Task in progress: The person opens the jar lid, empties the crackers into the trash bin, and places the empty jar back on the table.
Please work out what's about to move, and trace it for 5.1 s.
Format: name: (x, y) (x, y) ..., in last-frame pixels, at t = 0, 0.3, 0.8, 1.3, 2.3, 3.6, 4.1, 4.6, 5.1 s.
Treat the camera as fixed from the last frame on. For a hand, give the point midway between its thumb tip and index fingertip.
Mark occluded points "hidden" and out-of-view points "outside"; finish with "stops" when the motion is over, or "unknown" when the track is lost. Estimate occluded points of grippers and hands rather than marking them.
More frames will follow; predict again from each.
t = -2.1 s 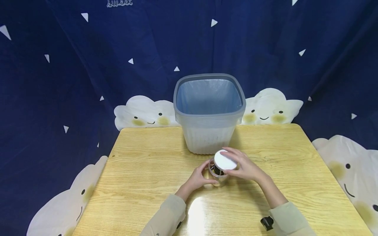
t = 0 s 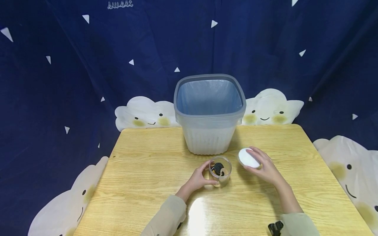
white round jar lid: (249, 158) (251, 159) (252, 162) (252, 164) (254, 169) (254, 172) stops
right hand: (248, 158) (249, 160) (250, 162) (250, 164) (252, 169) (252, 173) (251, 173) (252, 170) (256, 154)

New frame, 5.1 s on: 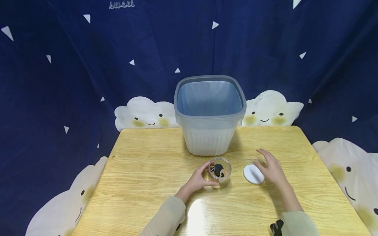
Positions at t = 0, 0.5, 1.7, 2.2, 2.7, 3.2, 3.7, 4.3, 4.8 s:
right hand: (256, 156) (257, 137) (255, 108) (253, 100) (249, 92) (244, 88) (242, 90) (242, 92) unknown

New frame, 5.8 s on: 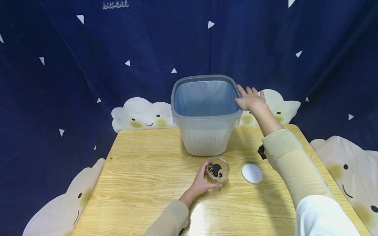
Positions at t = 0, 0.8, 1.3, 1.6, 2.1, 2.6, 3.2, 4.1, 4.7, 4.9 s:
clear plastic jar: (217, 171) (213, 171) (206, 170) (203, 167) (197, 163) (191, 158) (180, 148) (164, 134) (157, 124) (156, 122)
dark and tan crackers: (217, 171) (211, 172) (205, 169) (202, 167) (196, 163) (191, 158) (180, 149) (164, 136) (157, 126) (155, 123)
left hand: (218, 172) (213, 171) (207, 169) (204, 167) (198, 163) (193, 159) (183, 149) (167, 135) (159, 126) (158, 124)

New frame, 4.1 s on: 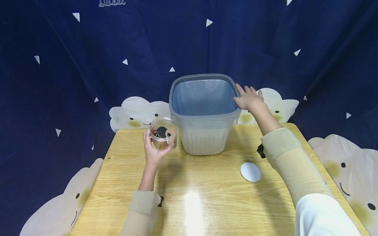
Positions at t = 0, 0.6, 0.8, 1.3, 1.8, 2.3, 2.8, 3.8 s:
clear plastic jar: (162, 133) (155, 124) (154, 121) (153, 112) (153, 104) (155, 98) (159, 92) (165, 87)
dark and tan crackers: (162, 135) (155, 126) (153, 123) (151, 116) (152, 109) (155, 103) (159, 98) (164, 92)
left hand: (165, 135) (157, 125) (156, 123) (154, 115) (155, 106) (157, 99) (161, 94) (166, 88)

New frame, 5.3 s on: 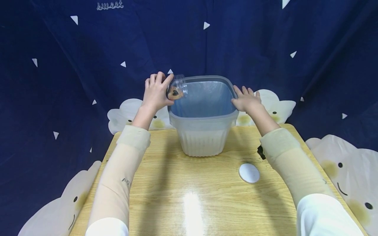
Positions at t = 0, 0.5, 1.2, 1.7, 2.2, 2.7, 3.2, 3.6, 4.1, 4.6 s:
dark and tan crackers: (174, 93) (177, 94) (177, 96) (178, 96) (179, 97) (179, 98) (179, 99) (185, 99) hidden hidden
left hand: (176, 89) (179, 90) (180, 91) (182, 92) (183, 92) (183, 92) (187, 91) (183, 89) stops

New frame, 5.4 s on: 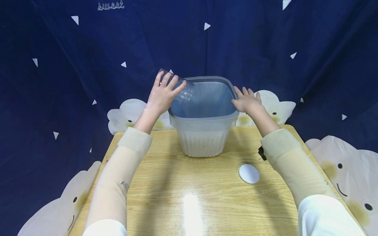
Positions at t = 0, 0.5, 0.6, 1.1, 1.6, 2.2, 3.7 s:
clear plastic jar: (176, 87) (169, 88) (168, 88) (165, 91) (163, 95) (161, 100) (162, 124)
left hand: (180, 86) (176, 88) (175, 89) (172, 91) (167, 95) (163, 101) (164, 126)

